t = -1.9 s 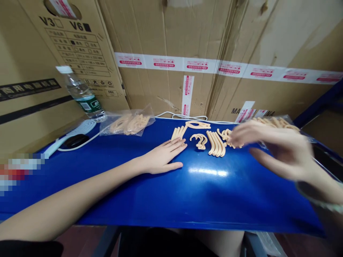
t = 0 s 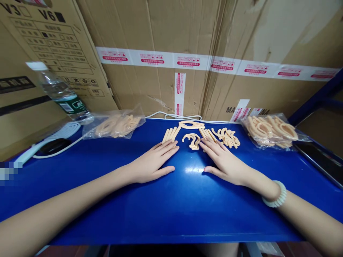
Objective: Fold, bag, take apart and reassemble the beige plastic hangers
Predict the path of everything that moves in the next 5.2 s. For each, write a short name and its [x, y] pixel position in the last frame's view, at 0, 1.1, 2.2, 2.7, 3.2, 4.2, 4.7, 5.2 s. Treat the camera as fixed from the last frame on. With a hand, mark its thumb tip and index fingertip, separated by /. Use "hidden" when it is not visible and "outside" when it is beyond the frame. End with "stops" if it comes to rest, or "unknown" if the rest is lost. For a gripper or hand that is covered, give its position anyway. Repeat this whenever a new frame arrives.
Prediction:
beige folding plastic hanger: [191, 125] [192, 125] [192, 153] [192, 178] [187, 162] [176, 187] [169, 198] [169, 203]
curved beige hanger arm: hidden hidden hidden hidden [209, 158] [211, 157] [215, 169] hidden
left hand: [175, 168]/[180, 148] [184, 130]/[186, 128] [186, 164]/[189, 151] [186, 176]/[184, 174] [180, 160]/[173, 161] [188, 180]/[177, 182] [188, 176]/[189, 188] [188, 177]/[185, 190]
right hand: [202, 170]/[197, 144] [198, 181]/[190, 173] [196, 156]/[197, 154] [195, 168]/[199, 173] [201, 161]/[204, 162] [197, 168]/[199, 167] [195, 174]/[189, 177] unknown

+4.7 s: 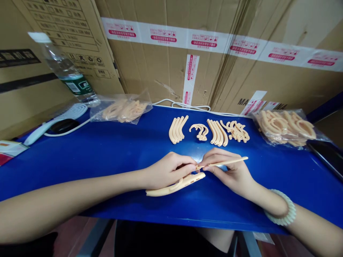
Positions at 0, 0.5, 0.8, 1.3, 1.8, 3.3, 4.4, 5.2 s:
beige folding plastic hanger: [177, 185] [177, 190] [176, 173] [181, 168] [183, 164] [191, 153] stops
small beige hanger clip: hidden hidden [235, 128] [243, 127] hidden hidden hidden hidden
curved beige hanger arm: [228, 162] hidden hidden hidden hidden [222, 144] [225, 129] [227, 130]
left hand: [197, 166]/[196, 177] [197, 167]/[193, 180] [199, 155]/[197, 166] [194, 146]/[194, 150] [192, 139]/[194, 144] [195, 150]/[196, 153] [192, 144]/[193, 148] [192, 142]/[193, 146]

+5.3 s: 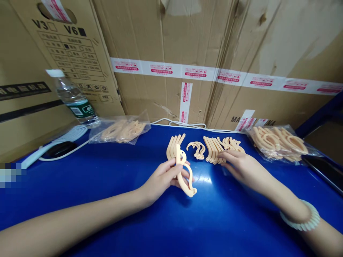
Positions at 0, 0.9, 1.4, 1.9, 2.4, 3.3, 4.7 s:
beige folding plastic hanger: [183, 172] [190, 173] [189, 172] [193, 174] [179, 170] [180, 171] [159, 156]
small beige hanger clip: hidden hidden [209, 178] [210, 185] [217, 169] hidden hidden
beige hanger hook: [189, 171] [199, 197] [180, 186] [178, 187] [176, 189] [189, 166] [203, 181]
left hand: [188, 163]/[189, 166] [188, 172]/[192, 168] [184, 171]/[190, 167] [189, 174]/[182, 180] [185, 162]/[187, 170] [182, 158]/[180, 158] [182, 181]/[180, 187]
right hand: [223, 161]/[217, 159] [205, 185]/[195, 165] [202, 173]/[201, 178] [199, 176]/[203, 195] [212, 163]/[209, 169] [219, 164]/[210, 154] [196, 187]/[198, 183]

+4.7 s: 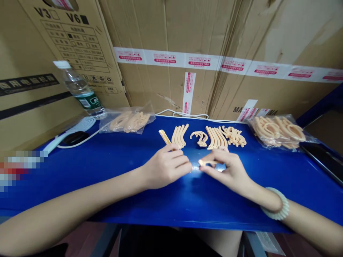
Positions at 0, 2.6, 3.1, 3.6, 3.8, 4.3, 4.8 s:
left hand: [189, 162]/[187, 168] [178, 152]/[181, 148] [180, 154]/[182, 150] [186, 163]/[187, 146] [187, 166]/[188, 143] unknown

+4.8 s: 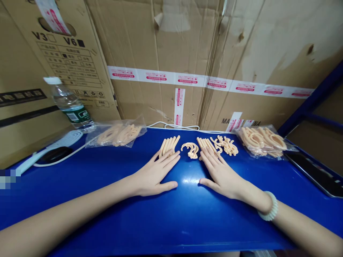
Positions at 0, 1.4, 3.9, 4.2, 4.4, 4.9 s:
row of beige hanger arms: [169, 146] [168, 136] stops
row of beige hanger arms: [206, 145] [201, 137] [202, 140] stops
pile of beige hanger hooks: [191, 150] [191, 149] [185, 135] stops
left hand: [177, 184]/[182, 157] [177, 165]/[180, 145] [164, 151]/[169, 138] [162, 149]/[166, 141] [162, 149]/[165, 143] [162, 150]/[165, 147]
right hand: [199, 180]/[198, 151] [209, 149]/[203, 139] unknown

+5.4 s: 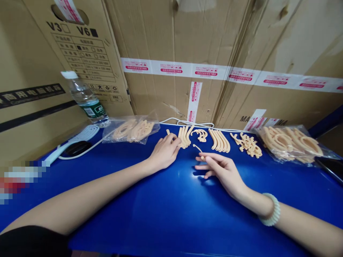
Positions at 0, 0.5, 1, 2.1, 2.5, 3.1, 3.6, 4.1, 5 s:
beige hanger hook: [199, 150] [215, 146] [215, 150] [210, 151] [211, 152] [209, 157] [203, 152] [200, 148] [199, 149]
curved beige hanger arm: [171, 137] [200, 147] [199, 153] [186, 161] [186, 161] [191, 153] [189, 152] [187, 149] [187, 149]
left hand: [178, 146]/[180, 145] [195, 165]/[202, 162] [200, 163]/[201, 156] [197, 165]/[194, 170] [197, 167]/[194, 172] [199, 167]/[194, 157] [202, 171]/[194, 158] [200, 167]/[192, 155] [200, 168]/[194, 157]
right hand: [205, 158]/[199, 154] [210, 158]/[216, 156] [207, 160]/[206, 158] [207, 160]/[207, 160] [205, 162]/[207, 161] [202, 168]/[207, 168] [211, 153]/[208, 153] [214, 150]/[209, 152] [214, 156]/[214, 148]

